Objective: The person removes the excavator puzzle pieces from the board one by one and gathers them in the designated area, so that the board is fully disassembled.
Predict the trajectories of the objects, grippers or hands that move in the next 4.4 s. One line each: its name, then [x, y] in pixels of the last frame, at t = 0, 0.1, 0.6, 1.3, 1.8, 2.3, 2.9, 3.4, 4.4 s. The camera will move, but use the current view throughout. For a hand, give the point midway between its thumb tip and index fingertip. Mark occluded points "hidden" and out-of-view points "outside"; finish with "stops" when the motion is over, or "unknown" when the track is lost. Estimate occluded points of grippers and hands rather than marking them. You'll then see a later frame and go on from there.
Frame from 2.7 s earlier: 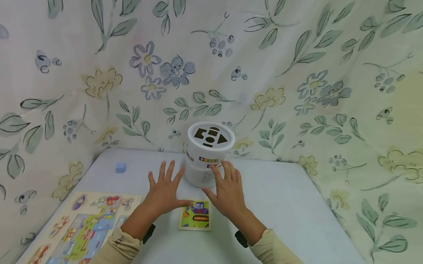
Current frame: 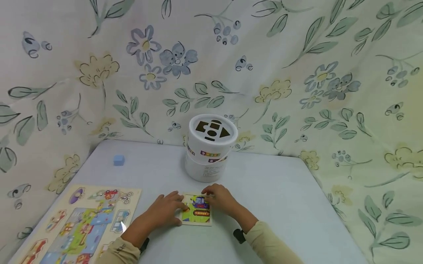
puzzle piece with excavator arm and cab top: [197, 199] [196, 199] [195, 199] [196, 198] [196, 198] [196, 199] [227, 199] [225, 200] hidden
right hand: [202, 199] [195, 201] [191, 202] [196, 199] [195, 200] [194, 197] [226, 196] [220, 197] [201, 207]

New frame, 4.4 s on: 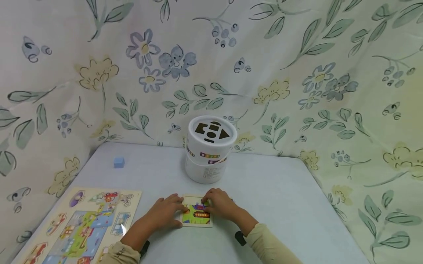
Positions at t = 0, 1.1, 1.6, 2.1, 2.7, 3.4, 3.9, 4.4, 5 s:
green top-right corner puzzle piece with cab window: [206, 202] [242, 200] stops
green puzzle piece with orange excavator bucket: [188, 210] [188, 210] [188, 210] [188, 209] [218, 210] hidden hidden hidden [219, 212]
purple and red center puzzle piece: [198, 210] [198, 210] [198, 210] [198, 210] [198, 210] [198, 210] [196, 208] [218, 206] [230, 211]
right hand: [201, 209] [239, 203] [195, 207] [189, 208] [220, 207] [205, 208] [194, 209] [216, 200] [229, 206]

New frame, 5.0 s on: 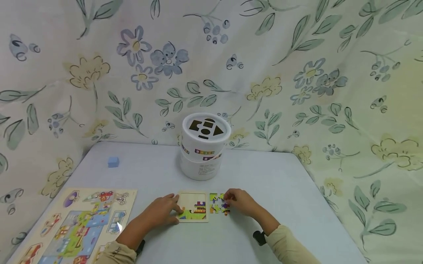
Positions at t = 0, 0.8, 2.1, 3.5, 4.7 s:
right edge puzzle piece with excavator body: [201, 206] [200, 205] [199, 208] [236, 206] [238, 207]
right hand: [224, 202] [200, 208] [198, 212] [234, 208] [184, 213]

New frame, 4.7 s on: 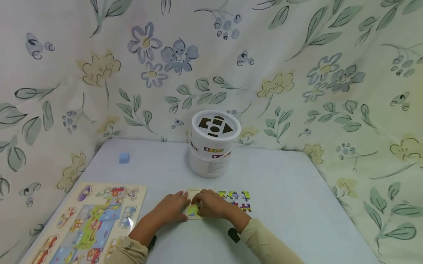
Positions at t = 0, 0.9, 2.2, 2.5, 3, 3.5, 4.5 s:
green bottom-left corner puzzle piece with blue patch: [191, 211] [194, 210] [222, 220] stops
green bottom edge puzzle piece with track part: [201, 213] [201, 213] [201, 213] [200, 212] [201, 212] [204, 213] [238, 220]
right hand: [193, 210] [196, 204] [204, 210] [203, 213] [203, 213] [205, 210] [240, 219]

